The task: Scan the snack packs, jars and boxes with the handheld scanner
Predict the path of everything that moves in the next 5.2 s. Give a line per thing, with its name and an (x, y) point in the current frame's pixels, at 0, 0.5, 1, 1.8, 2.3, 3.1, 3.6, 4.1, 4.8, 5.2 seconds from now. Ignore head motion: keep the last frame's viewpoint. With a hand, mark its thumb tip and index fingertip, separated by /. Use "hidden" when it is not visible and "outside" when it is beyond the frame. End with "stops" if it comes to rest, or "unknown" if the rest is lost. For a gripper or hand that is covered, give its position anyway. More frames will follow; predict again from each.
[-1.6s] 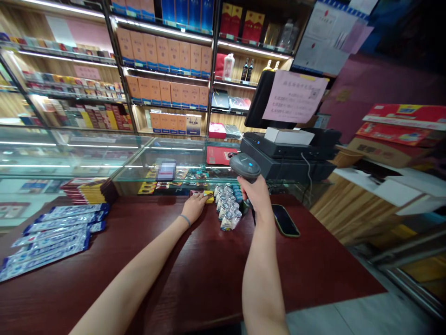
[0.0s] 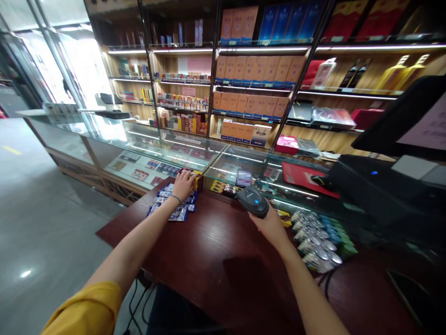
black handheld barcode scanner: (253, 201) (259, 199) (253, 203) (239, 211) (278, 195) (373, 201) (388, 205) (343, 196) (255, 199) (246, 202)
small red and yellow box: (194, 174) (195, 175) (213, 191) (212, 193) (227, 187) (286, 214) (288, 214) (281, 212) stops
left hand: (193, 183)/(198, 175) (194, 178)/(196, 174) (212, 193)/(209, 191) (212, 196)/(208, 194) (226, 190)/(222, 188) (285, 217)/(285, 220) (294, 224)/(292, 222) (269, 205)/(271, 198) (204, 183)/(205, 173) (198, 187)/(199, 176)
right hand: (250, 213)/(251, 197) (254, 210)/(257, 196) (250, 214)/(253, 203) (242, 225)/(244, 212) (274, 208)/(278, 198) (354, 210)/(360, 208) (364, 212)/(376, 217) (325, 203)/(330, 204) (250, 209)/(253, 199) (243, 215)/(245, 199)

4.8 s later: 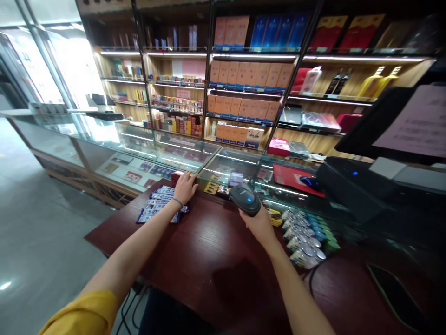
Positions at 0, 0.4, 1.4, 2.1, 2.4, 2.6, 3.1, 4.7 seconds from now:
black handheld barcode scanner: (245, 199) (237, 202) hidden (231, 211) (234, 207) (245, 200) (289, 192) (346, 197)
small red and yellow box: (180, 174) (188, 178) (209, 190) (209, 194) (209, 194) (211, 193) (228, 191) (275, 209)
left hand: (197, 184)/(198, 175) (191, 188)/(192, 178) (206, 190)/(204, 189) (205, 195)/(205, 193) (206, 196)/(204, 194) (210, 196)/(207, 194) (231, 193)/(227, 190) (271, 216)/(279, 208)

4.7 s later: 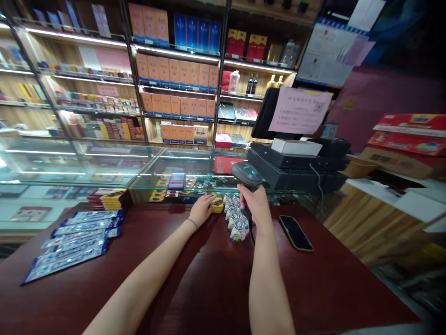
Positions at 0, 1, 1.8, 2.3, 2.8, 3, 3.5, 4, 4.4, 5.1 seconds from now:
black handheld barcode scanner: (247, 174) hidden hidden (172, 204) (168, 214) (169, 211) (197, 189) (235, 177) (253, 176) (245, 175)
small red and yellow box: (107, 193) (107, 193) (106, 194) (141, 206) (143, 207) (143, 207) (148, 198) (196, 195) (216, 200) (216, 198)
left hand: (212, 206)/(217, 197) (128, 201)/(126, 186) (115, 199)/(115, 186) (133, 209)/(132, 207) (134, 212)/(131, 207) (135, 211)/(132, 208) (144, 201)/(143, 200) (196, 198)/(198, 194) (214, 207)/(218, 204) (213, 204)/(217, 194)

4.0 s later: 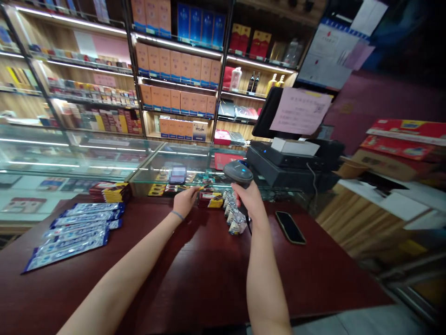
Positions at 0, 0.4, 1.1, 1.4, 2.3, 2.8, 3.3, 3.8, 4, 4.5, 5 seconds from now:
black handheld barcode scanner: (238, 173) (255, 173) (248, 171) (219, 175) (171, 199) (177, 195) (168, 204) (168, 207) (173, 201) (209, 179) (251, 171)
small red and yellow box: (197, 190) (216, 195) (217, 193) (209, 194) stops
small red and yellow box: (110, 186) (110, 186) (110, 186) (110, 186) (115, 187) (106, 188) (135, 199) (135, 199) (136, 198) (156, 190) (206, 189)
left hand: (197, 192)/(199, 189) (215, 202)/(218, 200) (213, 199)/(218, 189) (177, 185)/(179, 176) (125, 198)/(126, 186) (108, 195)/(110, 185) (129, 202)/(129, 199) (131, 203)/(131, 199) (136, 203)/(132, 200) (156, 194)/(152, 193) (203, 193)/(203, 189)
right hand: (231, 183)/(235, 183) (246, 182)/(251, 184) (237, 181)/(243, 183) (209, 185)/(215, 183) (169, 213)/(172, 199) (172, 209)/(176, 198) (170, 219)/(173, 200) (169, 221)/(171, 209) (174, 215)/(176, 202) (203, 190)/(208, 183) (240, 181)/(246, 183)

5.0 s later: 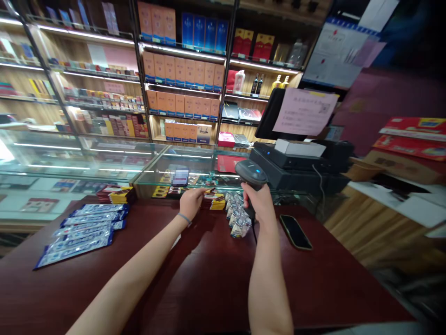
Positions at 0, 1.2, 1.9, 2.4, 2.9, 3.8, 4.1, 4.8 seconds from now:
black handheld barcode scanner: (252, 173) (252, 172) (190, 187) (174, 199) (179, 197) (170, 206) (186, 192) (245, 174)
small red and yellow box: (207, 191) (216, 193) stops
small red and yellow box: (116, 190) (116, 190) (116, 190) (120, 192) (123, 189) (136, 202) (143, 195) (208, 189)
left hand: (204, 195)/(204, 191) (214, 202)/(214, 194) (130, 194)/(127, 186) (122, 201)/(128, 191) (118, 192)/(118, 190) (136, 204)/(133, 204) (144, 199)/(141, 199) (207, 195)/(208, 190)
right hand: (240, 183)/(246, 186) (240, 182)/(245, 188) (181, 199)/(188, 197) (169, 213)/(174, 198) (172, 208)/(179, 197) (173, 220)/(174, 207) (185, 205)/(188, 192) (236, 184)/(241, 183)

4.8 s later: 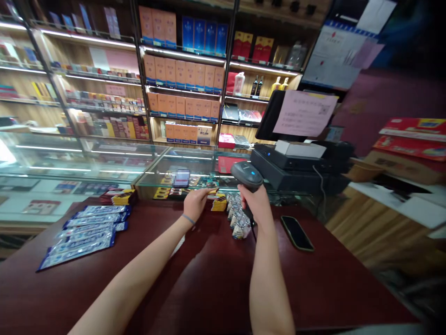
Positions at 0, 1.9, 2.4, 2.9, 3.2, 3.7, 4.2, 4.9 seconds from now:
black handheld barcode scanner: (247, 175) hidden (173, 204) (178, 200) (174, 203) (167, 214) (184, 195) (245, 176)
small red and yellow box: (118, 193) (118, 193) (117, 194) (111, 194) (130, 201) (126, 205) (131, 194) (192, 181)
left hand: (209, 196)/(210, 191) (129, 200)/(131, 187) (125, 203)/(129, 194) (126, 200)/(128, 192) (132, 203)/(131, 202) (127, 207)/(127, 206) (136, 199)/(133, 196) (191, 186)/(193, 181)

